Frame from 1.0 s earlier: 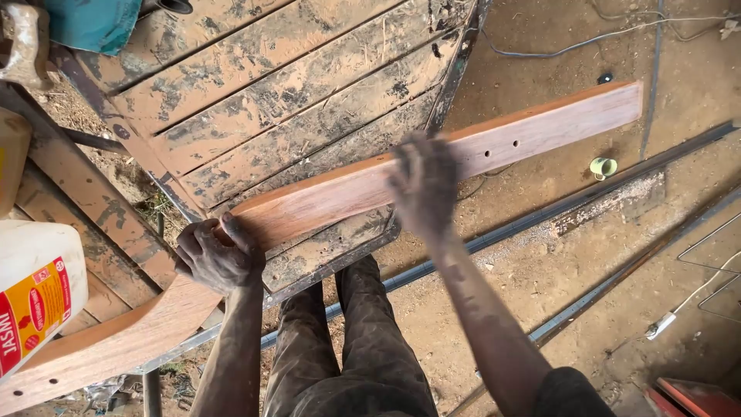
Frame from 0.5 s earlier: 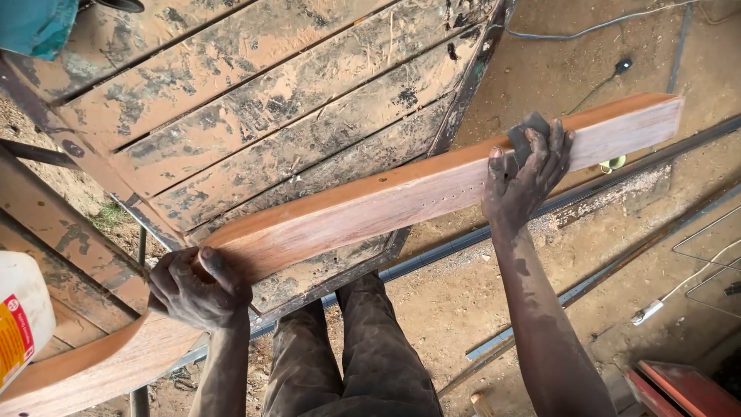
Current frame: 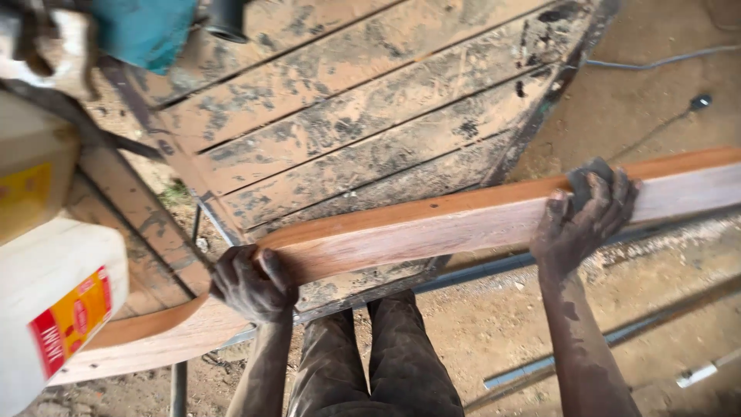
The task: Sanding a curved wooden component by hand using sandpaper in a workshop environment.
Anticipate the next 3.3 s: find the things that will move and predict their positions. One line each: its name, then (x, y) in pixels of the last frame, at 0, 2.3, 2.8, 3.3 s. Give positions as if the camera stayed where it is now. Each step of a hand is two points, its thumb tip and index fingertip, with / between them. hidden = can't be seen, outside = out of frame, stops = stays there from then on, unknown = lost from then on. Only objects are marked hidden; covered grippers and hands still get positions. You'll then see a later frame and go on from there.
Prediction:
long curved wooden piece: (284, 255) (599, 279) stops
folded dark sandpaper: (588, 180) outside outside outside
right hand: (562, 199)/(595, 176) outside outside outside

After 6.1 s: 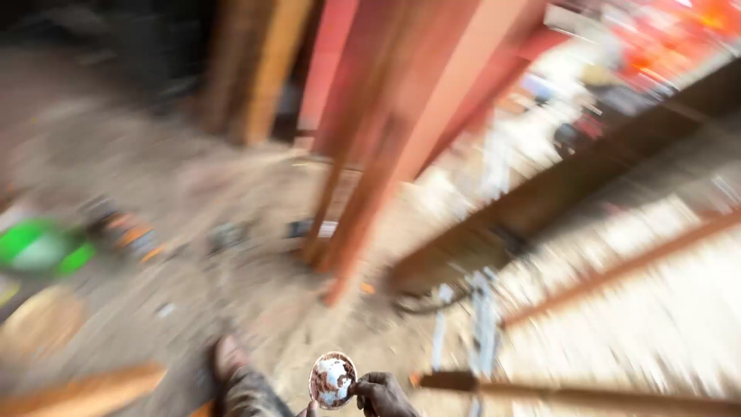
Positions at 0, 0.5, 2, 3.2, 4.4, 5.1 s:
round tin lid with brown wood filler: (332, 380) outside outside outside outside outside
right hand: (351, 388)/(357, 397) outside outside outside outside outside

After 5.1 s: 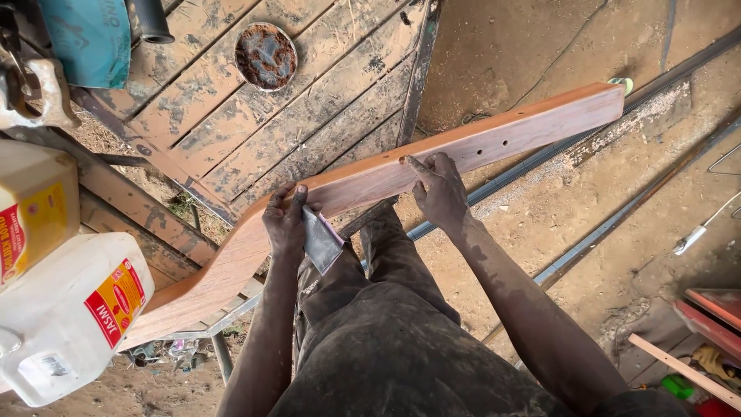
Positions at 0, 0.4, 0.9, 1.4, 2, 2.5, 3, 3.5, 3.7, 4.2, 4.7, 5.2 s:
long curved wooden piece: (257, 226) (256, 226) (256, 225) (255, 226) (255, 225) (255, 225) (256, 224) (255, 223) (255, 222) (255, 225) (272, 224) (272, 224)
folded dark sandpaper: (321, 241) (325, 240) (325, 238) (325, 238) (326, 238) (327, 237) (327, 237) (327, 236) (328, 236) (326, 235) (280, 137) (285, 140)
left hand: (304, 188)/(297, 183) (305, 186)/(295, 183) (303, 184)/(292, 181) (304, 184)/(292, 180) (304, 182)/(290, 179) (301, 184)/(289, 180) (303, 184)/(290, 181) (303, 184)/(290, 180) (303, 185)/(290, 180) (305, 181)/(295, 178) (270, 84)/(245, 53) (269, 86)/(259, 63)
right hand: (418, 185)/(408, 161) (420, 182)/(409, 159) (420, 184)/(410, 160) (409, 187)/(399, 161) (409, 177)/(412, 155) (413, 178)/(409, 151) (419, 193)/(405, 168) (412, 194)/(399, 166) (421, 193)/(409, 166) (377, 147)/(365, 107) (322, 90)/(292, 58) (336, 88)/(309, 68)

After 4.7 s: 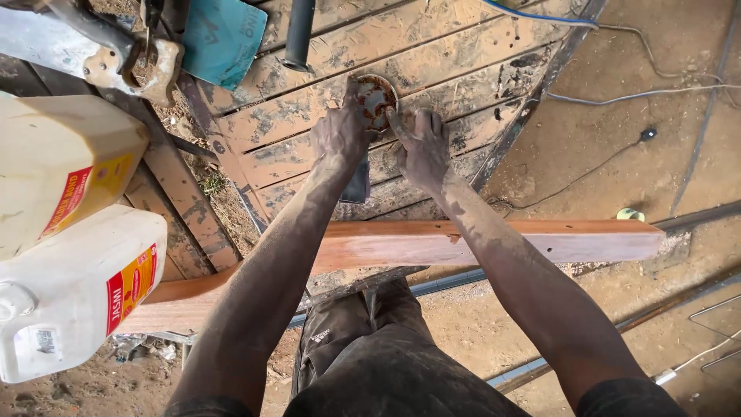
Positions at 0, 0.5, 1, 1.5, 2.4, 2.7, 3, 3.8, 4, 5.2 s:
long curved wooden piece: (324, 249) (324, 249) (324, 249) (324, 249) (324, 249) (324, 249) (281, 254) (359, 263) (358, 270) (371, 259)
folded dark sandpaper: (357, 182) (353, 181) (355, 180) (371, 261) (423, 364) (504, 286) (322, 284) hidden hidden (452, 186)
left hand: (368, 134)/(358, 101) (358, 131)/(357, 109) (360, 131)/(356, 104) (387, 204)/(326, 166) (407, 323)/(412, 318) (288, 328)/(243, 272) (256, 309)/(232, 268) (343, 302)/(330, 275) (337, 300)/(329, 276) (355, 306)/(330, 276)
right hand: (405, 150)/(392, 116) (421, 155)/(405, 130) (444, 148)/(444, 139) (526, 194)/(532, 191) (423, 359)/(418, 345) (478, 308)/(505, 284) (309, 298)/(296, 287) (384, 262)/(383, 249) (392, 265)/(388, 249) (395, 160)/(401, 144)

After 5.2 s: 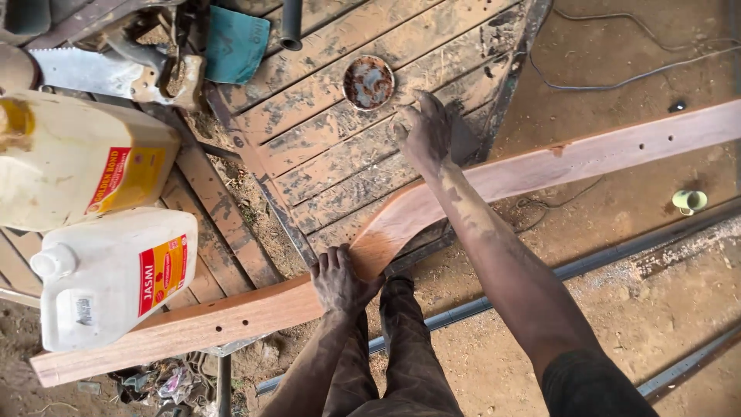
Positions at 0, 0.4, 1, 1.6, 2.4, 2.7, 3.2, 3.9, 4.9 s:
long curved wooden piece: (388, 229) (384, 228) (382, 228) (392, 229) (384, 212) stops
left hand: (377, 279)/(346, 246) (382, 275)/(345, 246) (383, 275)/(345, 247) (368, 289)/(348, 257) (365, 267)/(336, 237) stops
right hand: (396, 127)/(398, 110) (366, 92)/(372, 87) (356, 89)/(361, 86) (438, 188)/(437, 175) (510, 196)/(519, 173) (504, 189)/(513, 164) (511, 187)/(515, 158) (514, 187)/(515, 159) (496, 197)/(496, 167)

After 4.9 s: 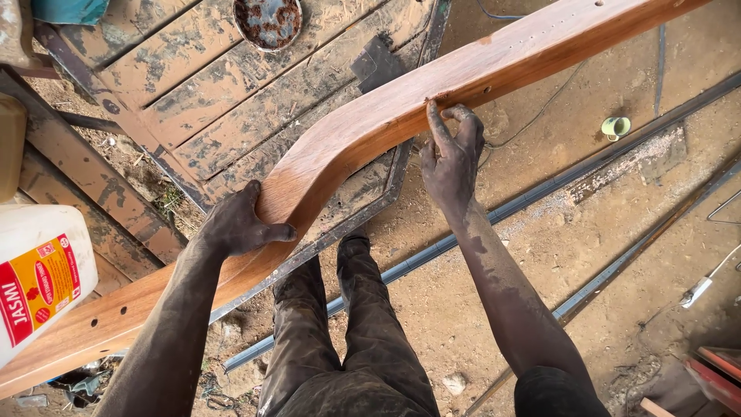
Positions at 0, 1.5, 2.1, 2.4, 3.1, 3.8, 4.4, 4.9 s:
right hand: (434, 141)/(430, 106) (398, 168)/(380, 137) (398, 163)/(387, 135) (404, 177)/(389, 140) (391, 166)/(381, 143) (287, 41)/(290, 35) (321, 81)/(329, 68) (434, 129)/(449, 99)

